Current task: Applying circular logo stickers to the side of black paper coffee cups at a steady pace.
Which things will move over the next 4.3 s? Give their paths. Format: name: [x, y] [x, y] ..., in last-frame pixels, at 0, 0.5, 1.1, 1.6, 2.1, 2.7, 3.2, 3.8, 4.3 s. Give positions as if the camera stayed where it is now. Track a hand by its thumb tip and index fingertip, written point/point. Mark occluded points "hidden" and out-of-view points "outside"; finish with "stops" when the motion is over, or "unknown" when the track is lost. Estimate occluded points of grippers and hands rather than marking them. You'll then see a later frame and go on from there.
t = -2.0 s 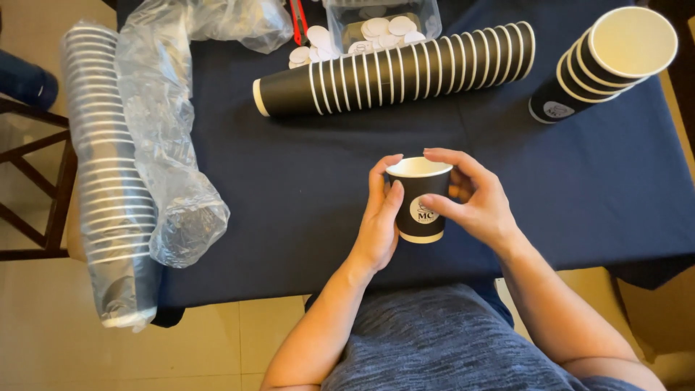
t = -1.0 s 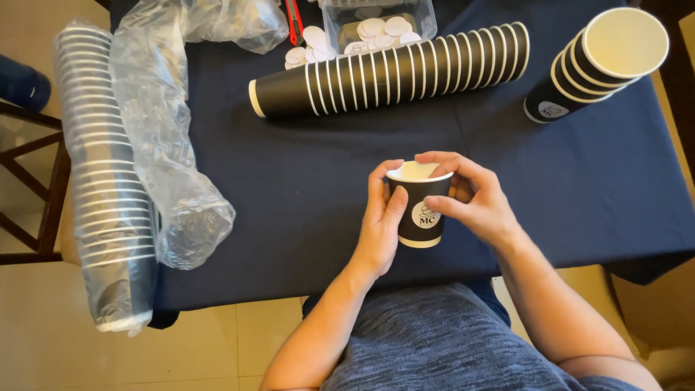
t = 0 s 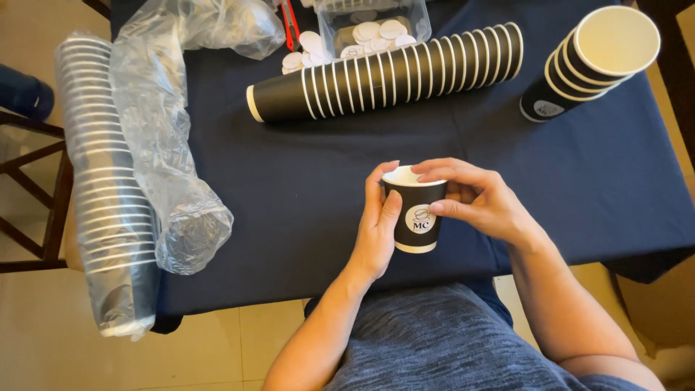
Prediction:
black paper cup with logo sticker: [415, 207] [413, 206] [414, 211] [457, 192] outside [624, 32] [610, 45] stops
left hand: [392, 192]/[395, 166] [397, 194]/[396, 164] [392, 194]/[397, 162] [418, 215]/[391, 160] [349, 221]/[337, 190] [360, 218]/[348, 190] [309, 171]/[295, 138] [301, 144]/[278, 68] [275, 141]/[272, 89]
right hand: [428, 209]/[418, 181] [410, 208]/[420, 187] [423, 213]/[415, 181] [448, 222]/[461, 151] outside [596, 58]/outside [504, 82]/[574, 14] [323, 126]/[302, 62] [318, 133]/[303, 79]

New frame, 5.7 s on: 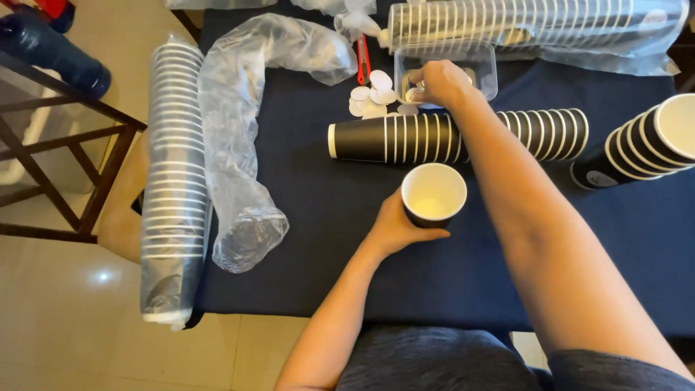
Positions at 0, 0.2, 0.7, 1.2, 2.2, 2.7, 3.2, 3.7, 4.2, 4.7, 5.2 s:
black paper cup: [431, 201] [441, 214] [445, 213] [452, 210] stops
round white logo sticker: hidden hidden [427, 86] [482, 166] [464, 263] [465, 276] stops
left hand: [445, 234]/[423, 180] [446, 245]/[435, 190] [448, 247]/[435, 189] [423, 232]/[392, 178] [476, 267]/[464, 246] [482, 281]/[475, 256] [484, 283]/[478, 258] [478, 282]/[475, 259] stops
right hand: [414, 100]/[410, 82] [416, 105]/[420, 95] [428, 88]/[436, 84] [488, 159]/[478, 142] [480, 268]/[491, 213] [484, 283]/[487, 217] [483, 286]/[484, 223] [482, 286]/[487, 222] [486, 283]/[494, 214] stops

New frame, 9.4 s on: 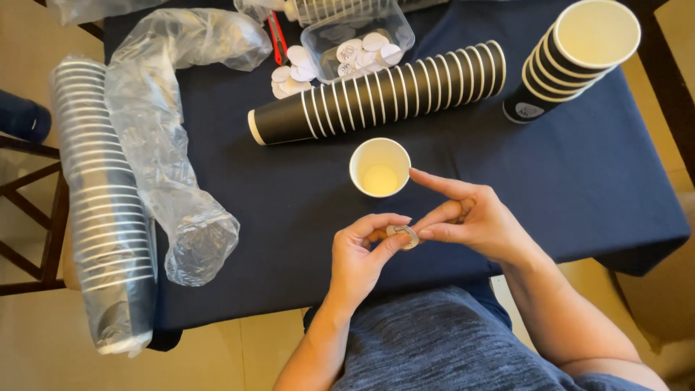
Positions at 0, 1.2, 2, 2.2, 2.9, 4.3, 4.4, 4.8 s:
left hand: [415, 237]/[411, 218] [416, 238]/[411, 221] [417, 239]/[415, 221] [416, 240]/[416, 222] [415, 240]/[415, 222] [405, 226]/[408, 216] [406, 226]/[408, 216] [416, 240]/[414, 224]

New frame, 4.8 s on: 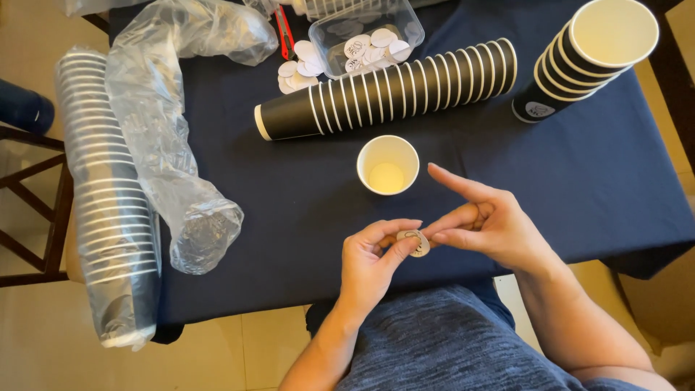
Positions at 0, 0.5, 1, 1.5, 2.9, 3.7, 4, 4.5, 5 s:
round white logo sticker: [415, 242] [417, 244] [417, 244] [416, 244] [397, 222] [357, 210] [372, 200] [401, 192] [448, 134]
left hand: [422, 239]/[420, 222] [425, 242]/[424, 225] [425, 241]/[425, 227] [422, 240]/[424, 225] [398, 227]/[395, 225] [307, 219]/[350, 210] [320, 206]/[366, 200] [361, 221]/[351, 174] [407, 206]/[385, 142]
right hand: [437, 240]/[431, 168] [435, 247]/[428, 176] [434, 247]/[428, 176] [436, 246]/[428, 175] [410, 216]/[380, 147] [322, 57]/[298, 45] [365, 202]/[379, 196] [417, 198]/[418, 196] [454, 184]/[460, 150]

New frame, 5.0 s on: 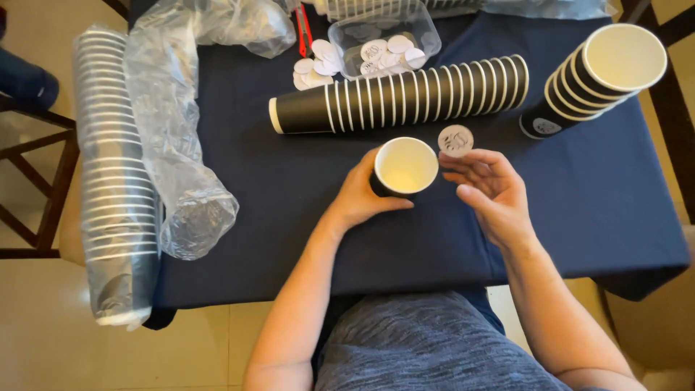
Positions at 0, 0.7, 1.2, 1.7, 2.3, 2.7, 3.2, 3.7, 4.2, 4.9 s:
black paper cup: [403, 172] [408, 199] [429, 202] [427, 212] [423, 204] [420, 207] [419, 208] [417, 206] stops
round white logo sticker: [455, 140] [495, 118] [541, 117] [514, 106] [502, 175] [444, 233] [443, 232] [445, 234] [432, 219] [436, 215]
left hand: [408, 208]/[392, 144] [430, 229]/[396, 169] [426, 208]/[406, 184] [420, 234]/[419, 186] [419, 240]/[399, 162] [419, 236]/[391, 155] [414, 228]/[396, 161] [415, 218]/[400, 162] [419, 213]/[398, 165] [415, 210]/[393, 162]
right hand: [457, 189]/[465, 157] [462, 219]/[498, 138] [438, 245]/[527, 134] [458, 221]/[509, 124] [523, 213]/[519, 190] [463, 238]/[468, 239] [455, 228]/[459, 231] [455, 232]/[463, 231] [438, 220]/[444, 208] [448, 218]/[479, 152]

